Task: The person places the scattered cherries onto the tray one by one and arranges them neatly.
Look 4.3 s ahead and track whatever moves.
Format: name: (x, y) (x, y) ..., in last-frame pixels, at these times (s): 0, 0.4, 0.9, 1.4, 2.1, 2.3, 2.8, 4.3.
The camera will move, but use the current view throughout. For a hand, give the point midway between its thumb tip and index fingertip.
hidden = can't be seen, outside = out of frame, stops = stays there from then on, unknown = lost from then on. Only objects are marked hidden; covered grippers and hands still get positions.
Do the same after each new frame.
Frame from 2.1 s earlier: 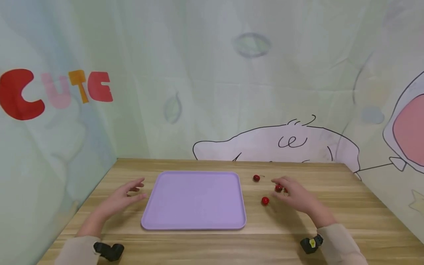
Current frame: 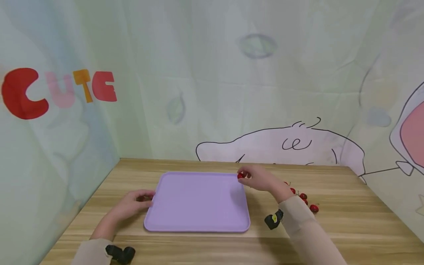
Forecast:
bright red cherry: (240, 176) (221, 168) (200, 163) (183, 170) (176, 183) (175, 186) stops
right hand: (230, 178) (210, 169) (190, 165) (173, 172) (167, 184) (166, 187) (165, 190) (203, 158)

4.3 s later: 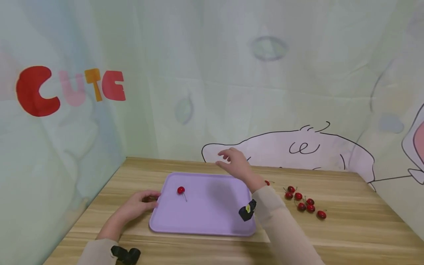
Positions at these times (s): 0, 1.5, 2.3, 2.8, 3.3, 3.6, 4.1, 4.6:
dark red cherry: (266, 183) (266, 183) (267, 182) (265, 178) (245, 167) (230, 167) (212, 170) (202, 176)
right hand: (209, 159) (255, 175) (255, 182) (253, 178) (234, 168) (219, 167) (202, 169) (191, 177)

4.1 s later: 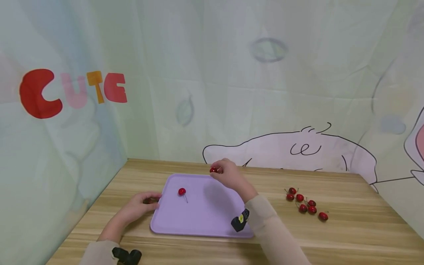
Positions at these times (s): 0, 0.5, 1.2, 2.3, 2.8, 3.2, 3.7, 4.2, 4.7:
dark red cherry: (213, 171) (202, 178) (198, 187) (196, 191) stops
right hand: (203, 170) (192, 179) (188, 188) (187, 192) (193, 183) (206, 175) (239, 169) (264, 179) (278, 187)

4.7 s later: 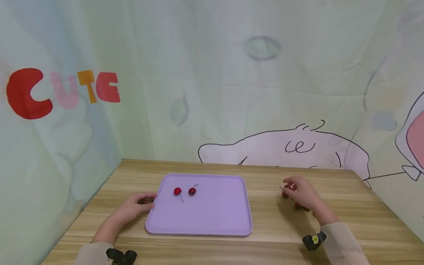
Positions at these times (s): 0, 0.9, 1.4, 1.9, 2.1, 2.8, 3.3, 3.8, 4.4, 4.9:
red cherry: (285, 195) (285, 193) (283, 194) (283, 194) (281, 193) (268, 180) (245, 174) (224, 175) (211, 182) (207, 188)
right hand: (273, 185) (273, 193) (272, 194) (272, 194) (271, 192) (258, 181) (235, 175) (215, 176) (202, 183) (198, 187)

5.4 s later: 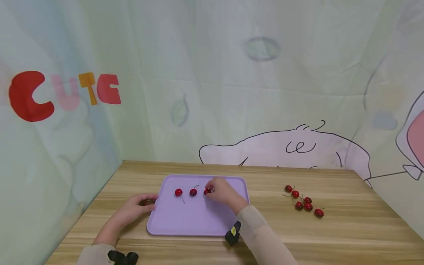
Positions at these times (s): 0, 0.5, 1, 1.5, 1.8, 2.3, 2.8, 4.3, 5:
dark red cherry: (288, 188) (288, 188) (288, 188) (288, 188) (288, 188) (288, 188) (288, 188) (286, 184) (267, 173)
right hand: (199, 191) (199, 192) (201, 189) (218, 178) (233, 176) (261, 175) (276, 180) (274, 183) (255, 173)

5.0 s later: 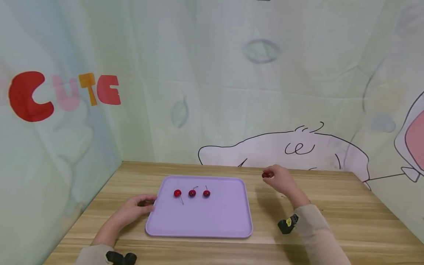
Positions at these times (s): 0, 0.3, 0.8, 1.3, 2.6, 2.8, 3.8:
dark red cherry: (266, 174) (255, 174) (239, 177) (227, 183) (224, 193) stops
right hand: (254, 174) (244, 174) (229, 178) (218, 184) (216, 194) (216, 193) (230, 183)

